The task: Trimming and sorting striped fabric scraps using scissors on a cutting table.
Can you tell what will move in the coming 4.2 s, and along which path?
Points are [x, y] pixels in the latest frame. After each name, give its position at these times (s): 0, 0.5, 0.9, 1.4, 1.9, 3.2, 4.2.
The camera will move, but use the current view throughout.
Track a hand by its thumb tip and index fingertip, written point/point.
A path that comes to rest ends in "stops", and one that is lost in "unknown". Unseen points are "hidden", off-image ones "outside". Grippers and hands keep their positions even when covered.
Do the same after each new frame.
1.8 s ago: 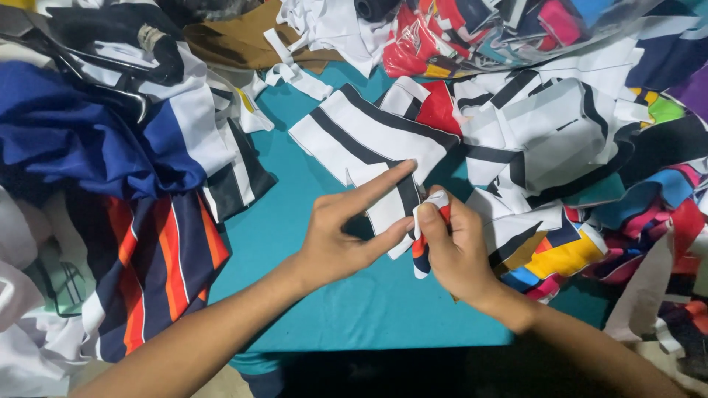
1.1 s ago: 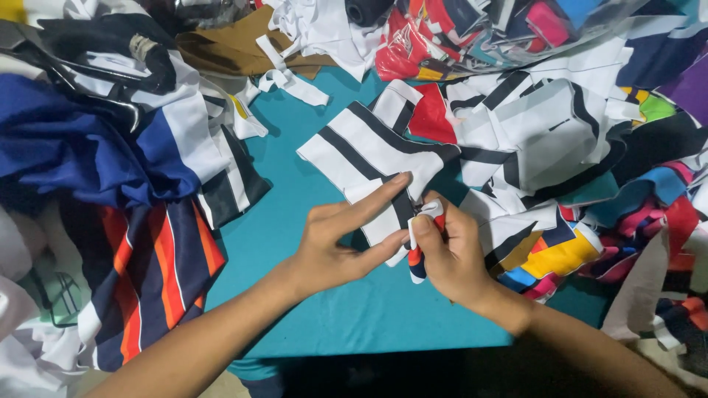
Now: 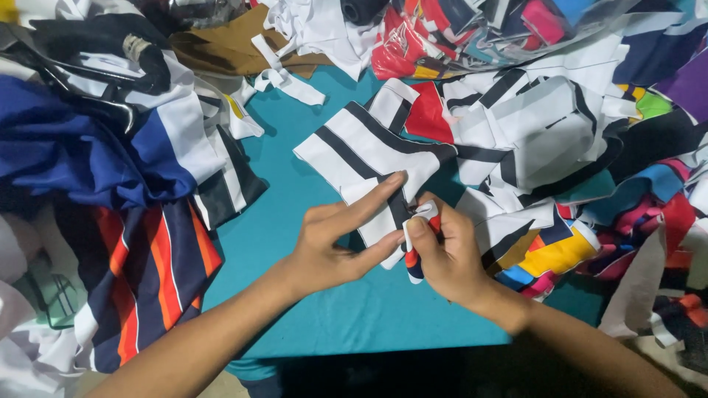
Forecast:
white fabric strip with black stripes: [374, 166] [375, 167] [376, 166] [373, 161] [367, 163] [333, 215] [323, 223]
thread snips wrapped in orange, navy and white fabric: [420, 232] [422, 233] [424, 233] [426, 229] [436, 206] [438, 186] [433, 164]
left hand: [408, 233]/[401, 178] [407, 235]/[403, 180] [410, 237]/[406, 180] [409, 229]/[397, 166] [349, 159]/[353, 123] [246, 223]/[258, 205] [376, 157]/[375, 99]
right hand: [414, 219]/[405, 226] [419, 217]/[409, 225] [419, 219]/[410, 233] [422, 209]/[413, 231] [410, 195]/[416, 209] [410, 204]/[419, 198] [398, 193]/[400, 170]

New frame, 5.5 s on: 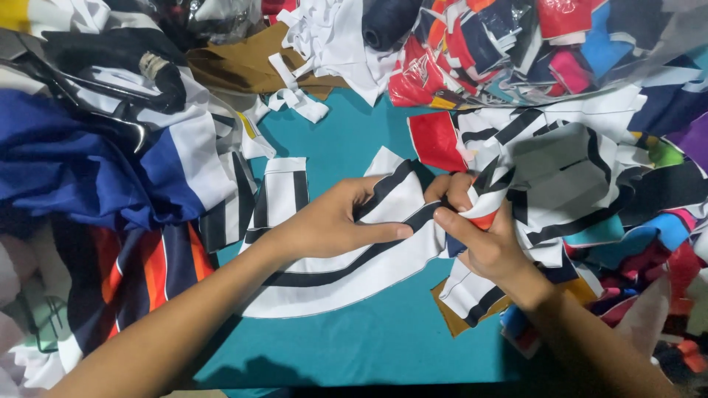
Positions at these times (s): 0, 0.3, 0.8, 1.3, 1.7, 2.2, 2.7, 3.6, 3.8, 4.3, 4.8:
white fabric strip with black stripes: [343, 265] [348, 267] [330, 250] [331, 246] [335, 236] [335, 240] [326, 256] [326, 263] stops
thread snips wrapped in orange, navy and white fabric: [485, 199] [482, 207] [452, 210] [452, 197] [448, 206] [432, 215] [427, 236] [428, 240] [424, 243] [437, 227] [435, 244]
left hand: [417, 226]/[407, 222] [389, 202]/[420, 185] [389, 228]/[414, 204] [379, 244]/[416, 208] [371, 241]/[412, 206] [367, 242]/[412, 208] [364, 246]/[411, 215] [370, 247]/[414, 222] [367, 255]/[414, 225] [376, 229]/[404, 200] [376, 228]/[395, 222]
right hand: [439, 207]/[467, 213] [432, 200]/[460, 218] [426, 212]/[452, 221] [448, 175]/[434, 196] [453, 186]/[428, 185] [417, 218]/[418, 206] [409, 241]/[415, 239] [410, 247]/[410, 246] [410, 250]/[408, 242] [427, 239]/[420, 213] [425, 219]/[437, 254]

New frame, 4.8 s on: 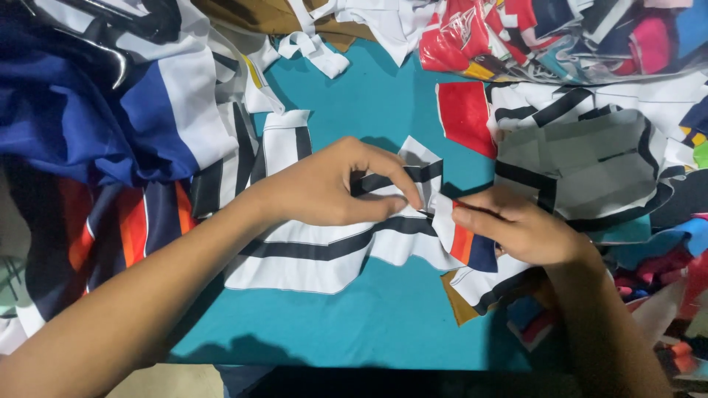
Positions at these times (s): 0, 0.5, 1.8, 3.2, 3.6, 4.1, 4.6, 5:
white fabric strip with black stripes: [343, 243] [344, 243] [344, 236] [348, 222] [373, 177] [352, 197] [320, 189] [368, 147]
thread snips wrapped in orange, navy and white fabric: [461, 231] [460, 229] [456, 224] [491, 236] [514, 172] [523, 175] [482, 192] [522, 179]
left hand: [403, 209]/[428, 204] [406, 226]/[430, 211] [417, 206]/[439, 198] [399, 168]/[392, 170] [384, 114]/[387, 124] [388, 118]/[400, 129] [448, 232]/[436, 223] [443, 208]/[410, 183]
right hand: [454, 202]/[460, 242] [457, 203]/[465, 241] [445, 230]/[436, 220] [479, 260]/[460, 226] [489, 193]/[493, 166] [475, 174]/[493, 159] [446, 200]/[457, 205] [484, 167]/[503, 204]

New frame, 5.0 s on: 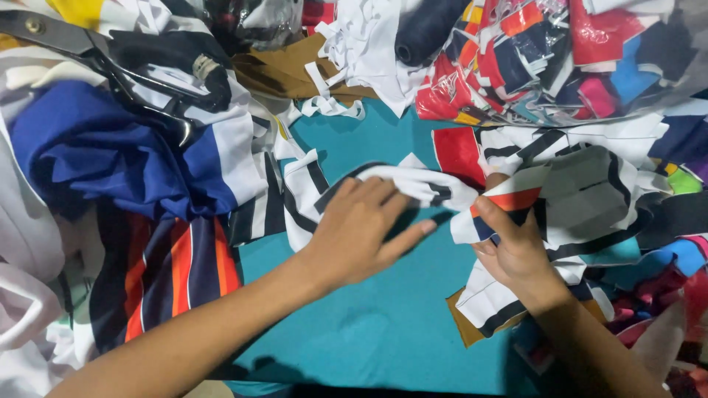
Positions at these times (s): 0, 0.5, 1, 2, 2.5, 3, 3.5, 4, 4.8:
white fabric strip with black stripes: [371, 182] [374, 168] [388, 175] [366, 171] [367, 179] stops
thread snips wrapped in orange, navy and white fabric: [500, 205] [489, 211] [498, 204] [443, 209] [459, 217] [472, 230] [481, 229] [479, 224] [496, 206]
left hand: [432, 230]/[406, 211] [431, 206]/[404, 208] [412, 203]/[394, 146] [433, 213]/[421, 204] [449, 275]/[440, 272] [441, 290]/[436, 291] [441, 300]/[422, 301] [444, 269]/[431, 276] [427, 227]/[395, 224]
right hand: [467, 195]/[487, 226] [461, 208]/[474, 212] [463, 201]/[471, 208] [444, 232]/[439, 185] [470, 248]/[465, 167] [459, 222]/[462, 179] [497, 192]/[496, 195] [496, 182]/[494, 186] [516, 190]/[499, 195]

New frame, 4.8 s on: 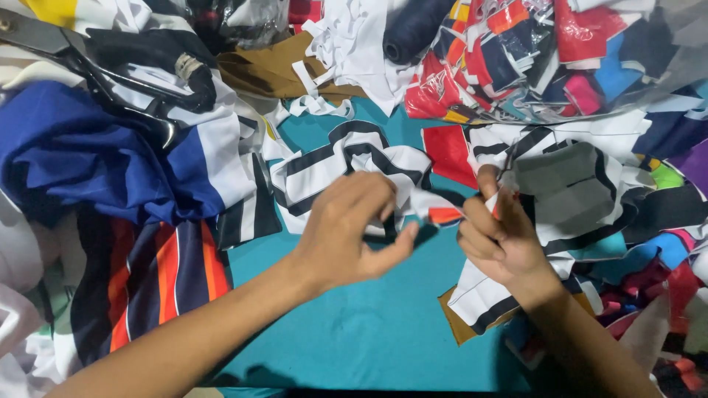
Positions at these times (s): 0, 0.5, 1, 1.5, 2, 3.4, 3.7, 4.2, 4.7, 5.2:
white fabric strip with black stripes: [354, 171] [362, 169] [371, 176] [364, 172] [364, 174] [373, 184] stops
thread snips wrapped in orange, navy and white fabric: [487, 205] [464, 213] [470, 207] [481, 196] [437, 247] [435, 260] stops
left hand: [419, 227]/[387, 225] [393, 186]/[403, 199] [407, 189]/[401, 181] [401, 196]/[417, 174] [395, 193]/[395, 151] [418, 231]/[414, 177] [417, 232]/[413, 176] [420, 236]/[415, 181] stops
right hand: [505, 188]/[489, 193] [423, 217]/[426, 198] [435, 208]/[433, 213] [467, 189]/[455, 198] [443, 220]/[408, 251] [437, 232]/[432, 280] [434, 234]/[405, 263] [433, 234]/[404, 260] [432, 236]/[414, 269] [433, 235]/[413, 269]

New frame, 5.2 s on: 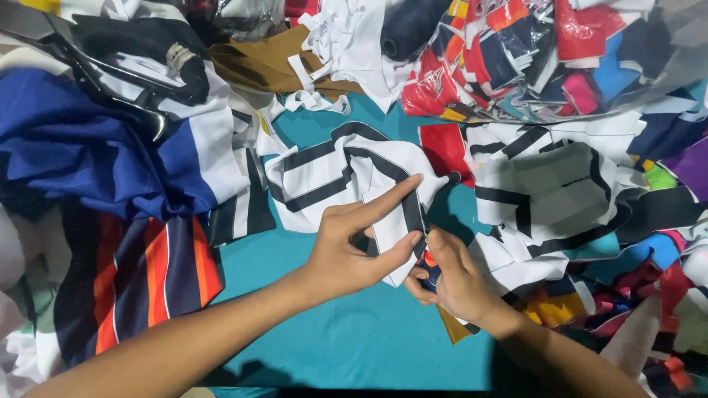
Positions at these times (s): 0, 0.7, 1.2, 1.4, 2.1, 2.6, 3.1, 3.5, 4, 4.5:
left hand: [417, 235]/[413, 179] [417, 236]/[416, 181] [407, 218]/[407, 177] [406, 221]/[406, 178] [410, 226]/[406, 174] [411, 227]/[408, 176] [412, 229]/[408, 178] [415, 232]/[411, 182] stops
right hand: [428, 233]/[408, 267] [429, 232]/[412, 267] [436, 232]/[411, 262] [436, 235]/[401, 257] [426, 237]/[418, 282] [427, 235]/[407, 277] [426, 236]/[406, 272] [427, 238]/[408, 270] [427, 239]/[416, 277] [429, 239]/[413, 272]

